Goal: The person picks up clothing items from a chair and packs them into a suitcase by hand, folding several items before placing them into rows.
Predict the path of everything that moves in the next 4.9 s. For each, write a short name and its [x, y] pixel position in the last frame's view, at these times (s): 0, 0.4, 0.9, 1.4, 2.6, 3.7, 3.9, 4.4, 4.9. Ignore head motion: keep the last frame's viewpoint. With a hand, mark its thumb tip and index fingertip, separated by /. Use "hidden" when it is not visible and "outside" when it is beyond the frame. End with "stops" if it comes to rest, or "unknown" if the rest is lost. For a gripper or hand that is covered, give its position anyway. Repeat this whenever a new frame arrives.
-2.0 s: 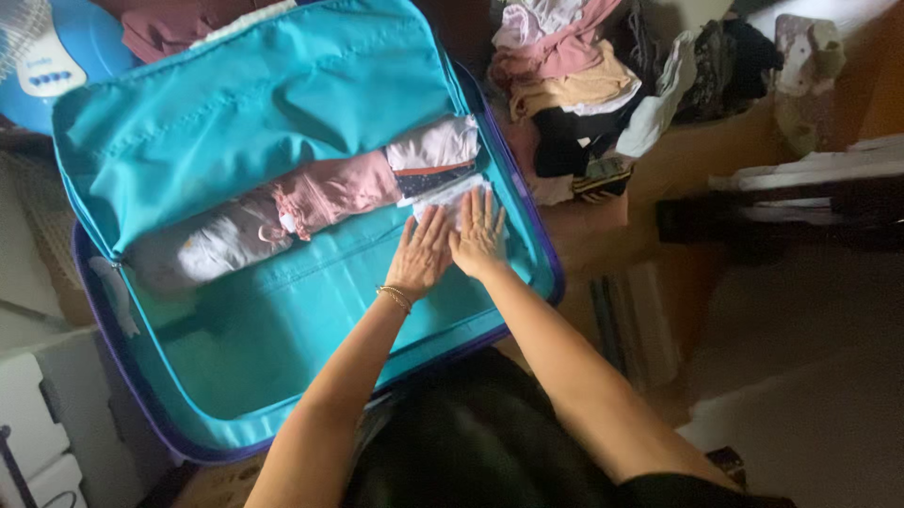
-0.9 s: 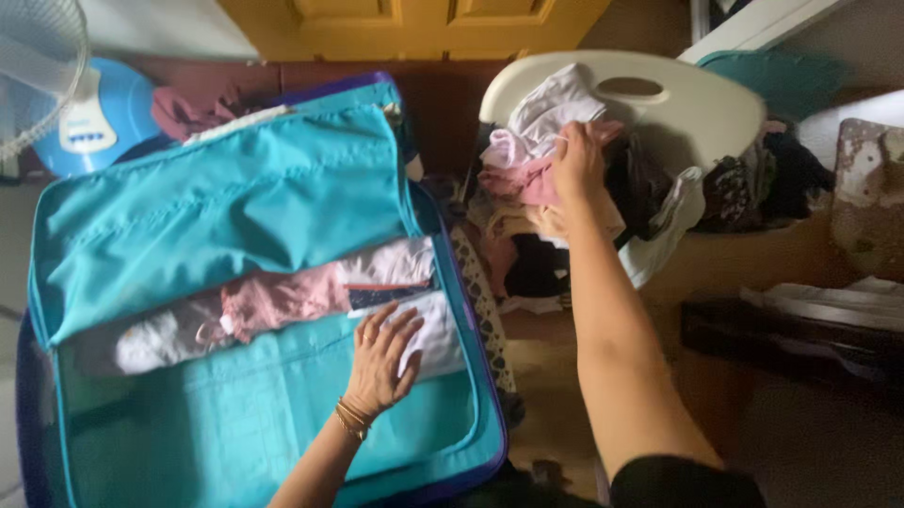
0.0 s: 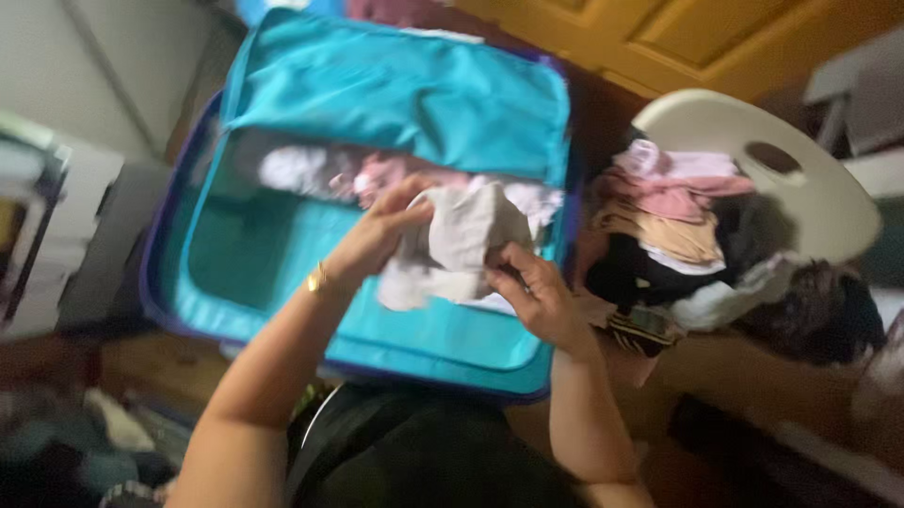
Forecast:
white baby pants: [459, 237] [319, 235] [297, 224] [284, 218] [256, 227] [275, 258] [305, 382] [274, 204] [280, 173]
left hand: [430, 202]/[442, 186] [320, 192]/[360, 179] [277, 206]/[293, 189] [260, 225]/[266, 210] [204, 134]/[284, 154] [80, 177]/[95, 175] [86, 142]/[96, 131] [201, 165]/[244, 147] [277, 218]/[345, 181]
right hand: [491, 278]/[492, 275] [371, 233]/[367, 209] [340, 183]/[313, 186] [296, 218]/[302, 191] [277, 204]/[282, 159] [454, 203]/[485, 135] [405, 220]/[428, 168] [298, 184]/[292, 172] [327, 137]/[344, 104]

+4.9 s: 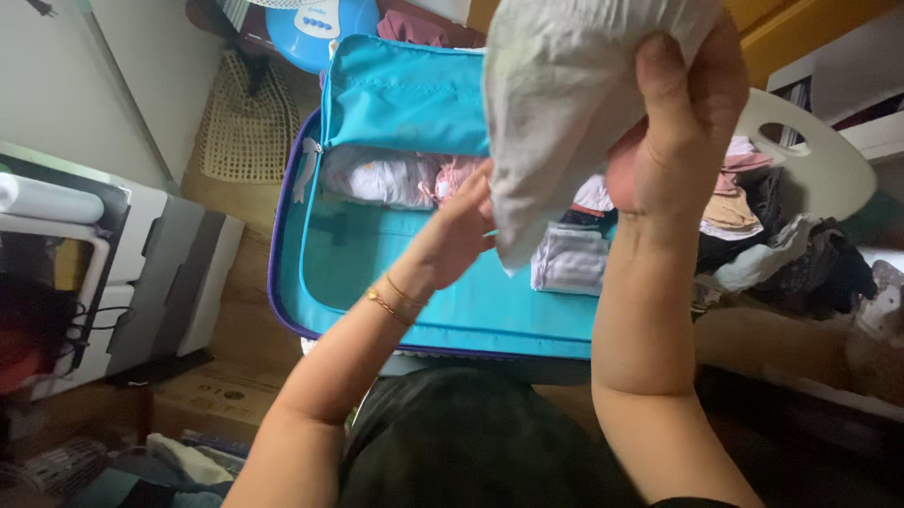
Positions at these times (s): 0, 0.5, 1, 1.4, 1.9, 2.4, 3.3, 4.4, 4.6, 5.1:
white baby pants: [572, 106] [555, 124] [463, 102] [514, 284] [576, 184] [503, 191] [490, 182] [506, 186] [480, 226] [473, 255]
left hand: [476, 175]/[505, 152] [443, 177]/[441, 141] [385, 136]/[371, 116] [475, 315]/[480, 304] [472, 229]/[496, 212] [485, 193]/[494, 182] [460, 142]/[437, 107] [463, 205]/[471, 187] [447, 268]/[466, 249] [461, 269]/[459, 257]
right hand: [643, 65]/[644, 45] [680, 90]/[697, 43] [641, 13]/outside [643, 249]/[619, 266] [677, 122]/[648, 110] [546, 191]/[543, 168] [533, 150]/[528, 111] [535, 189]/[541, 169] [516, 276]/[510, 263] [487, 249]/[490, 235]

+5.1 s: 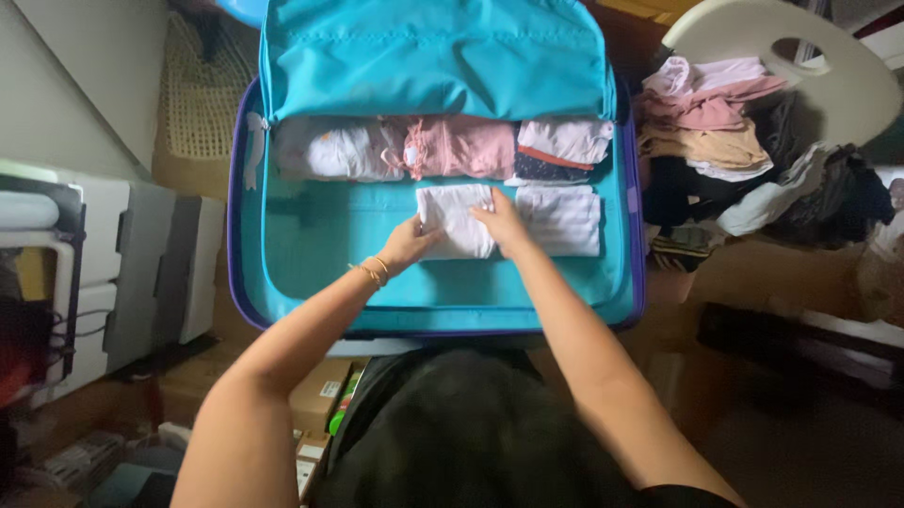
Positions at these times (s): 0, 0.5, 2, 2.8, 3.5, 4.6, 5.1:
white baby pants: [456, 220] [447, 222] [564, 116] [565, 113] [560, 106] [565, 100] [565, 117]
pale pink baby pants: [706, 73] [706, 73] [706, 73] [706, 73] [706, 73] [706, 73] [715, 52]
dusty pink ribbed garment: [706, 107] [706, 107] [706, 107] [706, 107] [706, 107] [706, 107] [686, 80]
turquoise suitcase divider flap: [438, 56] [438, 56] [438, 56] [437, 26] [448, 18] stops
left hand: [444, 237]/[442, 224] [441, 218]/[411, 207] [546, 93]/[551, 52] [615, 34]/[612, 30] [544, 137]/[554, 91] [544, 119]/[541, 85] [528, 183]/[530, 144]
right hand: [471, 212]/[474, 196] [462, 211]/[485, 202] [534, 183]/[537, 164] [539, 140]/[565, 112] [557, 117]/[568, 90] [564, 115]/[573, 90] [696, 83]/[698, 69]

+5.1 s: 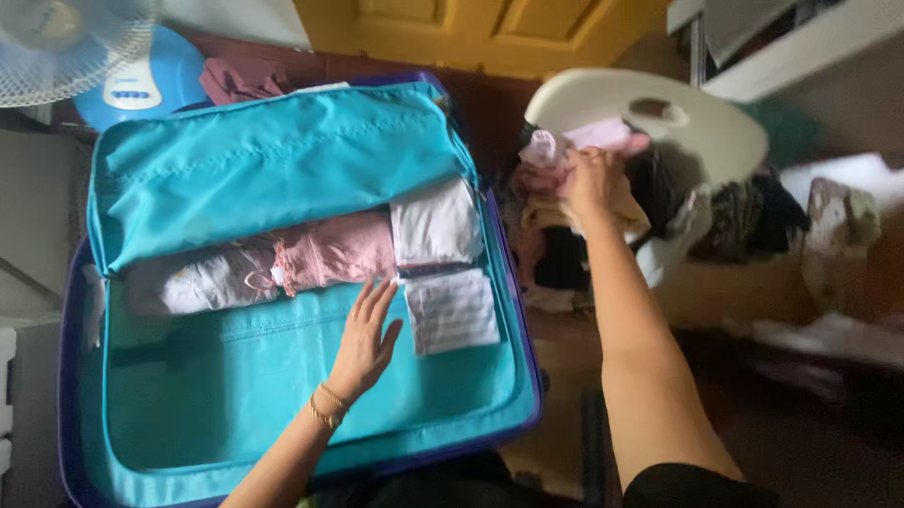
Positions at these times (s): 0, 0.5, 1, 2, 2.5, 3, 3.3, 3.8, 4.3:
pale pink baby pants: [582, 138] [605, 126] [751, 148] [280, 389] [220, 495] [147, 468] outside [263, 483] [298, 389]
dusty pink ribbed garment: [558, 172] [593, 150] [665, 179] outside stops
left hand: [401, 326]/[393, 286] [408, 322]/[395, 278] [464, 321]/[461, 272] [247, 388]/[247, 355] [241, 444]/[249, 396] [6, 432]/outside outside [312, 415]/[312, 359] [247, 373]/[231, 338]
right hand: [569, 172]/[568, 158] [608, 155]/[618, 146] [718, 182]/[734, 163] [335, 373]/[331, 362] [261, 439]/[230, 427] [212, 348]/[230, 331] outside outside [354, 328]/[344, 269]

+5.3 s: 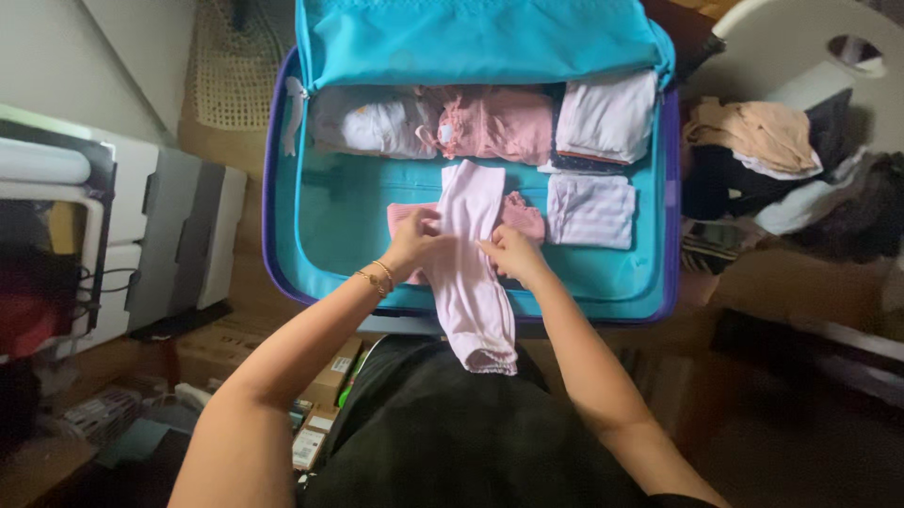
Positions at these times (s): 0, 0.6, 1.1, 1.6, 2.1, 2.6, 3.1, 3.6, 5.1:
pale pink baby pants: [470, 261] [510, 162] [480, 224] [463, 197] [469, 193] [500, 176] [493, 119] [503, 125] hidden
dusty pink ribbed garment: [417, 233] [417, 233] [417, 233] [417, 233] [417, 233] [417, 233] [417, 233] [417, 233] [504, 172]
left hand: [454, 237]/[439, 214] [469, 163]/[436, 119] [447, 267]/[453, 259] [447, 197]/[439, 197] [472, 182]/[460, 165] [498, 152]/[499, 154] [486, 101]/[468, 98] [487, 140]/[472, 121] [489, 232]/[513, 155]
right hand: [482, 244]/[491, 247] [574, 151]/[601, 101] [519, 268]/[513, 255] [485, 207]/[511, 160] [490, 188]/[503, 175] [541, 174]/[553, 173] [527, 121]/[536, 91] [529, 150]/[532, 138] [526, 183]/[528, 126]

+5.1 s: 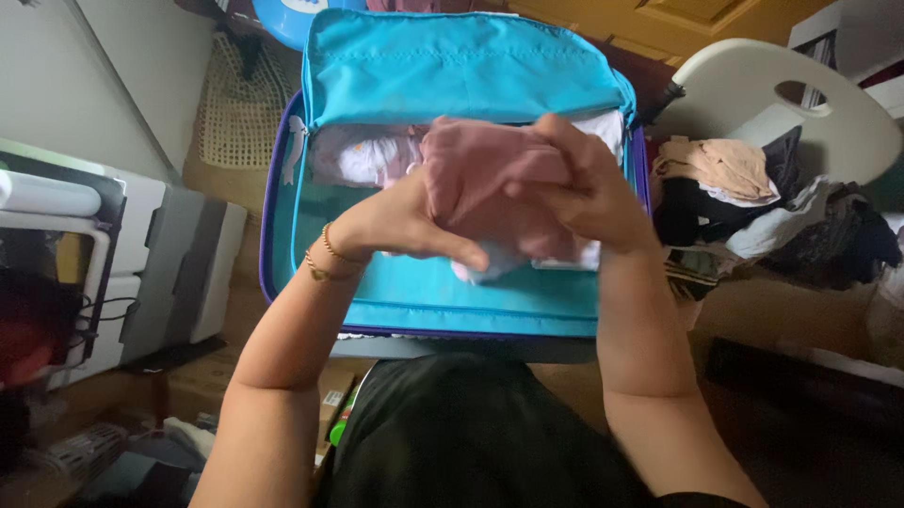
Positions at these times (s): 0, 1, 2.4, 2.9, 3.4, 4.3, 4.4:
dusty pink ribbed garment: [492, 186] [478, 194] [461, 242] [425, 202] [349, 149] [368, 138] [369, 137]
turquoise suitcase divider flap: [463, 68] [463, 68] [463, 68] [463, 68] [463, 68] [397, 43] [395, 38]
left hand: [479, 235]/[499, 171] [466, 215]/[480, 193] [440, 242]/[418, 218] [401, 217]/[382, 198] [328, 166]/[312, 146] [337, 177]/[320, 148] [341, 177]/[322, 149]
right hand: [511, 198]/[512, 149] [536, 201]/[558, 109] [487, 241]/[510, 217] [439, 217]/[477, 189] [396, 99]/[396, 78] [262, 123]/[264, 107] [261, 124]/[260, 107]

